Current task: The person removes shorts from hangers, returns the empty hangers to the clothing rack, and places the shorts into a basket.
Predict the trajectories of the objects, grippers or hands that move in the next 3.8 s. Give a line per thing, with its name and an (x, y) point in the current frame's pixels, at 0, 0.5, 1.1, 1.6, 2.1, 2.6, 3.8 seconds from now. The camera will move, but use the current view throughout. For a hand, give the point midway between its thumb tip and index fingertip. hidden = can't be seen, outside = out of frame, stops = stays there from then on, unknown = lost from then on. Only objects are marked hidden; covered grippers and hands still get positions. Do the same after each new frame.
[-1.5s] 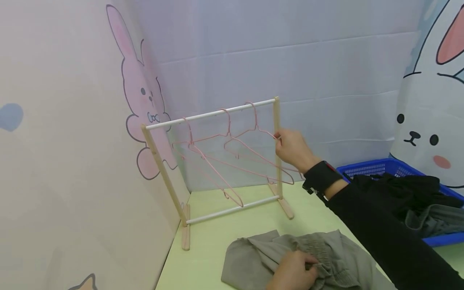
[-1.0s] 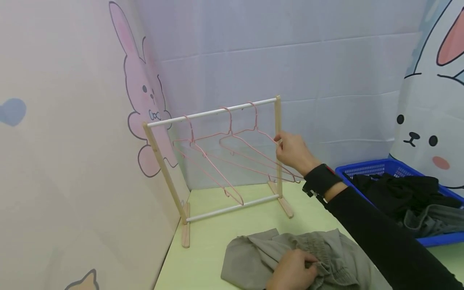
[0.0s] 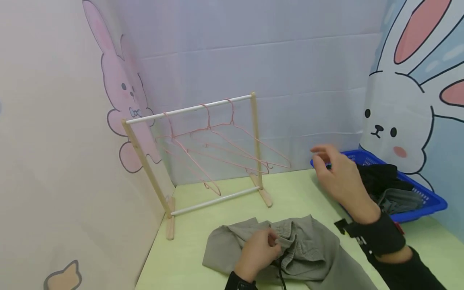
khaki drawstring shorts: (289, 250) (283, 251) (276, 247) (280, 245) (286, 239) (293, 237) (344, 131)
left hand: (279, 242) (243, 247) (242, 246) (267, 228) (272, 219) (283, 216) (344, 112)
right hand: (312, 153) (333, 242) (305, 226) (283, 223) (280, 217) (285, 216) (343, 113)

